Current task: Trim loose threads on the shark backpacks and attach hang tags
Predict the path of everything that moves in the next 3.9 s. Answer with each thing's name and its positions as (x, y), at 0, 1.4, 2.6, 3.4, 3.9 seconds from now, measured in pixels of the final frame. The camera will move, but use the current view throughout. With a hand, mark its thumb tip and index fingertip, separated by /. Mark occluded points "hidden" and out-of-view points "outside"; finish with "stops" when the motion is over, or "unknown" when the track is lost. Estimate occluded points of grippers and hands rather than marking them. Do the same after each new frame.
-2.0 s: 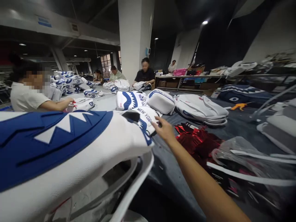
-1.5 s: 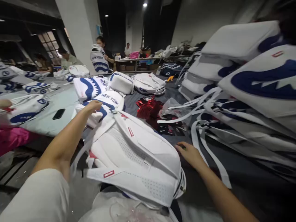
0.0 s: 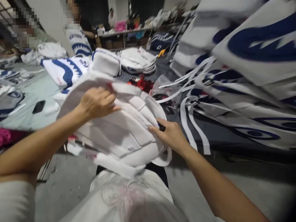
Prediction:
white shark backpack with perforated back panel: (118, 128) (123, 122) (123, 114) (121, 115) (121, 116)
green pen-shaped thread trimmer: (160, 127) (159, 118) (147, 120) (154, 118) (155, 116)
left hand: (122, 110)/(110, 106) (134, 116)/(136, 116) (144, 125)/(145, 125) (138, 117)/(136, 119) (138, 117)/(136, 118)
right hand: (148, 129)/(149, 126) (141, 117)/(140, 119) (143, 113)/(141, 112) (144, 115)/(144, 117) (143, 114)/(144, 117)

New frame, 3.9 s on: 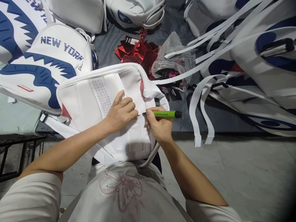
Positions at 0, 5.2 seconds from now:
white shark backpack with perforated back panel: (110, 114) (145, 115)
left hand: (136, 113)/(132, 114) (122, 110)/(124, 90)

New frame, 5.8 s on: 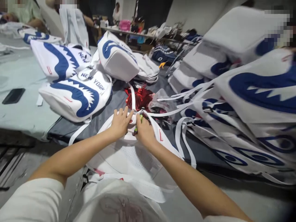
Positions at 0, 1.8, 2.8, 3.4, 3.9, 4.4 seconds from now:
white shark backpack with perforated back panel: (132, 154) (129, 145) (146, 136) (137, 156) stops
green pen-shaped thread trimmer: (138, 125) (135, 137) hidden (138, 134) (136, 135) (128, 134)
left hand: (127, 128)/(133, 111) (124, 125)/(131, 111) (121, 122)/(128, 112) (124, 128)/(127, 109) (123, 128)/(127, 109) (117, 130)/(125, 108)
right hand: (137, 131)/(137, 115) (133, 138)/(131, 136) unknown

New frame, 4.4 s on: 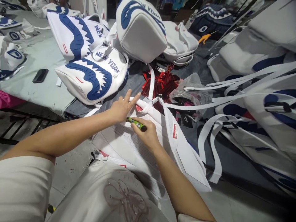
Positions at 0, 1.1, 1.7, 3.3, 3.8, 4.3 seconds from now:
green pen-shaped thread trimmer: (137, 124) (135, 127) (134, 126) hidden hidden (131, 120)
left hand: (127, 118)/(139, 94) (120, 116)/(131, 94) (120, 115)/(131, 94) unknown

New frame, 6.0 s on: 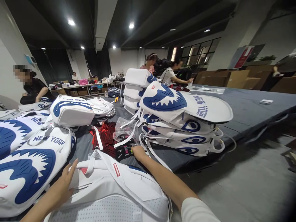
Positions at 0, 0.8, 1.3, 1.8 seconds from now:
white shark backpack with perforated back panel: (109, 194) (109, 193) (105, 207) (105, 207)
green pen-shaped thread trimmer: hidden (134, 149) (116, 172) (109, 182)
small dark tool cap: hidden hidden (103, 173) (94, 184)
left hand: (70, 188)/(75, 162) (71, 185)/(75, 161) (104, 175)/(103, 175) (93, 186)/(93, 191)

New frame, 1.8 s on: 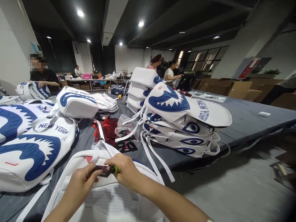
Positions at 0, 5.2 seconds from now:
right hand: (113, 170)/(104, 169) (115, 161)/(109, 159)

